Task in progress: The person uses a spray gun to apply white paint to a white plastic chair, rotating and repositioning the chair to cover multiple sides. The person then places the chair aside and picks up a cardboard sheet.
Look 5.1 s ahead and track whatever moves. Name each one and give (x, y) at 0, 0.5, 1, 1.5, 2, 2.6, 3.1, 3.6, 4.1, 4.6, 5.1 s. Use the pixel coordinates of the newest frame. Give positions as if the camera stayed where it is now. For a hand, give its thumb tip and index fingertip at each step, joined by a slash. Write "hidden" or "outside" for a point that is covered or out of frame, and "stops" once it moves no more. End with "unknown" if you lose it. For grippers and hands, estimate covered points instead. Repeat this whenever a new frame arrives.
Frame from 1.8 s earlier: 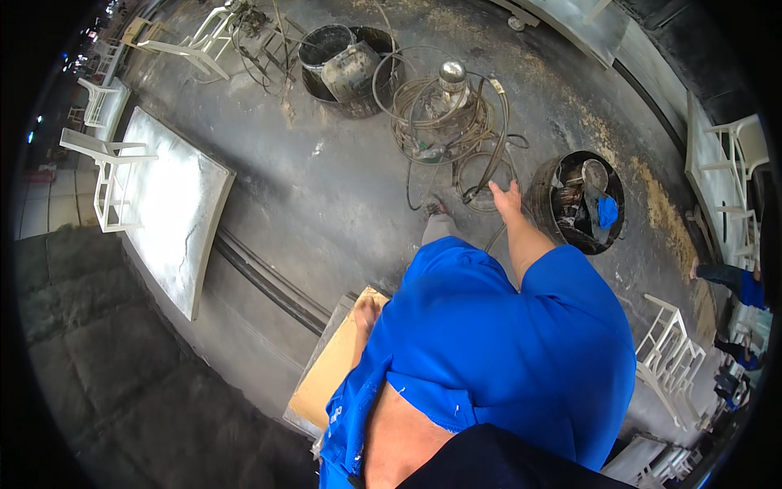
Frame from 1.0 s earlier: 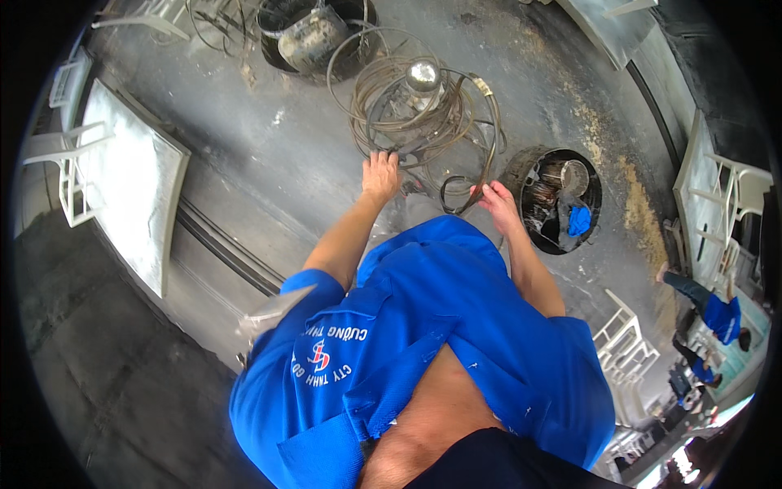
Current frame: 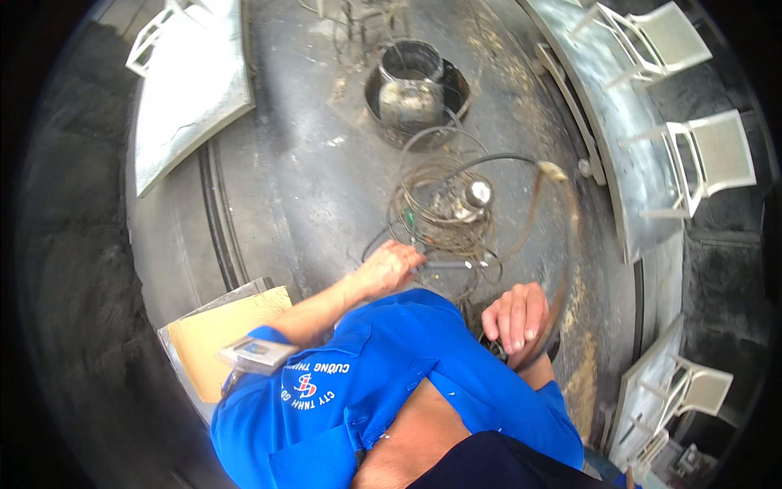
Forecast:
metal spray gun with hose: (422, 260) (328, 287) (297, 332) (277, 334) (310, 280) (338, 262) (338, 267) (280, 263) (277, 308) (270, 335) (277, 367)
left hand: (409, 277)/(419, 261) (324, 319)/(318, 310) (297, 373)/(290, 364) (286, 365)/(279, 351) (315, 305)/(284, 288) (338, 336)/(331, 334) (334, 363)/(332, 362) (367, 384)/(371, 382) (399, 345)/(404, 340) (399, 367)/(400, 365) (415, 386)/(417, 382)
right hand: (537, 329)/(525, 335) (355, 312)/(312, 288) (308, 377)/(281, 372) (302, 373)/(283, 372) (321, 288)/(309, 279) (332, 284)/(315, 265) (325, 310)/(308, 291) (283, 321)/(280, 315) (282, 356)/(287, 352) (280, 385)/(281, 378) (292, 419)/(293, 409)

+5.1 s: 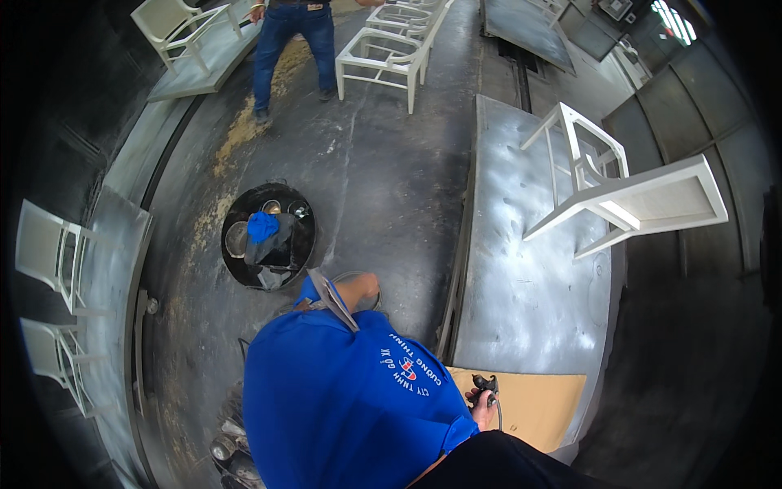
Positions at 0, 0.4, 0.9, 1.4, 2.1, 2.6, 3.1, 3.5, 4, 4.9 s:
metal spray gun with hose: (484, 388) (514, 361) (522, 315) (499, 264) (461, 191) (468, 195) (476, 200) (530, 242) (547, 318) (603, 178)
left hand: (375, 291)/(371, 289) (392, 295)/(390, 292) (411, 269)/(407, 265) (377, 235)/(372, 238) (362, 239)/(358, 242) (367, 228)/(362, 230) (369, 244)/(363, 245) (387, 226)/(382, 225) (480, 166)/(476, 165) (548, 141)/(550, 141)
right hand: (489, 389)/(485, 386) (526, 364)/(513, 359) (528, 317)/(518, 318) (502, 244)/(498, 246) (463, 196)/(462, 199) (471, 210)/(474, 212) (478, 199)/(474, 205) (532, 234)/(530, 237) (551, 317)/(552, 325) (596, 174)/(615, 182)

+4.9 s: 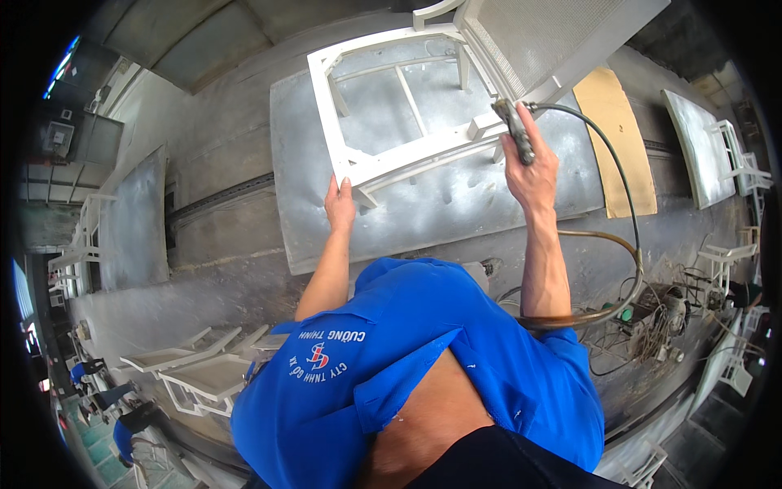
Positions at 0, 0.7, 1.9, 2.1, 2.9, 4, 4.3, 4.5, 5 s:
metal spray gun with hose: (513, 127) (463, 127) (427, 132) (411, 128) (435, 116) (481, 114) (498, 137) (554, 173) (648, 204)
white chair with mesh back: (452, 86) (445, 85) (434, 79) (437, 81) (434, 78) (468, 87) (468, 87) (468, 87) (499, 85)
left hand: (347, 178)/(336, 171) (348, 178)/(340, 169) (350, 176)/(341, 168) (350, 176)/(341, 167) (351, 177)/(341, 167) (377, 282)/(378, 288) (397, 313)/(396, 317) (373, 236)/(362, 232) (636, 9)/outside
right hand: (503, 138)/(518, 105) (447, 136)/(465, 103) (418, 143)/(428, 108) (403, 138)/(415, 104) (424, 126)/(436, 92) (473, 128)/(471, 89) (494, 152)/(489, 111) (547, 185)/(549, 147) (646, 209)/(651, 191)

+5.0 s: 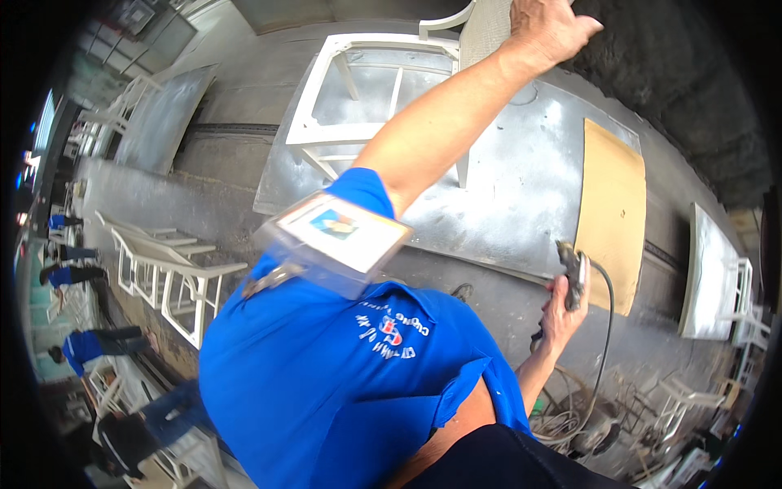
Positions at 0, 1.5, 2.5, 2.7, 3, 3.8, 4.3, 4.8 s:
metal spray gun with hose: (571, 271) (575, 189) (549, 133) (556, 153) (540, 108) (542, 100) (552, 99) (567, 102)
white chair with mesh back: (422, 92) (518, 114) (490, 89) (477, 83) (492, 69) (517, 107) (512, 105) (528, 102)
left hand: (589, 19)/outside (364, 7)/outside (438, 28)/outside (451, 38)/outside (448, 17)/outside outside outside outside
right hand: (563, 275)/(584, 260) (565, 194)/(587, 173) (536, 135)/(557, 117) (543, 154)/(565, 136) (531, 115)/(547, 95) (535, 103)/(540, 82) (545, 103)/(551, 83) (561, 106)/(567, 86)

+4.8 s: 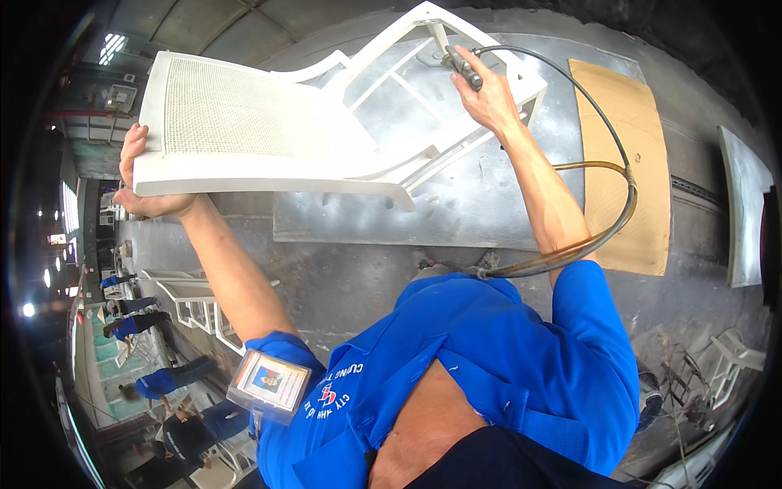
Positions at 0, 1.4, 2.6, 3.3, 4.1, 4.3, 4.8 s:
metal spray gun with hose: (461, 67) (523, 357) hidden (682, 323) hidden hidden hidden
white chair with mesh back: (354, 122) (433, 105) (461, 46) (564, 117) (613, 205) (613, 193) (617, 162)
left hand: (117, 205)/(140, 139) (244, 128)/(238, 118) (335, 22)/outside unknown
right hand: (453, 77)/(454, 49) (500, 365)/(530, 334) (545, 195)/(560, 184) (662, 301)/(662, 284) (717, 362)/(717, 344) (726, 336)/(724, 319) (738, 225)/(730, 223)

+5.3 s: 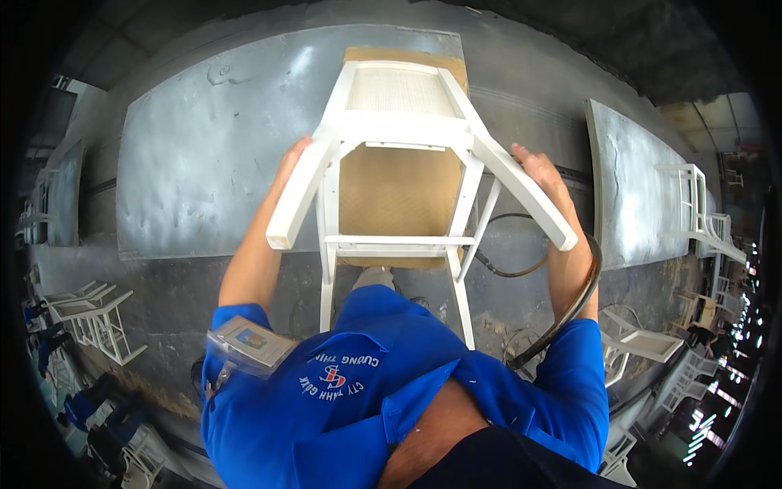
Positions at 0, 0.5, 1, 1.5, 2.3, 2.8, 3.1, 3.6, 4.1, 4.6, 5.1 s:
metal spray gun with hose: hidden (522, 255) (529, 336) (547, 321) (570, 300) hidden hidden hidden (427, 47) (413, 78) (388, 73)
left hand: (310, 144)/(318, 143) (523, 380)/(531, 361) (564, 450)/(563, 441) (533, 477)/(535, 469) (525, 461)/(525, 452) (472, 366)/(468, 363) (443, 331)/(442, 321) (409, 337)/(403, 321) (403, 328)/(392, 317) (397, 317)/(394, 305) (397, 314)/(395, 301)
right hand: (511, 151)/(513, 167) (557, 198)/(557, 200) (519, 348)/(535, 325) (497, 371)/(503, 365) (574, 289)/(566, 291) unknown

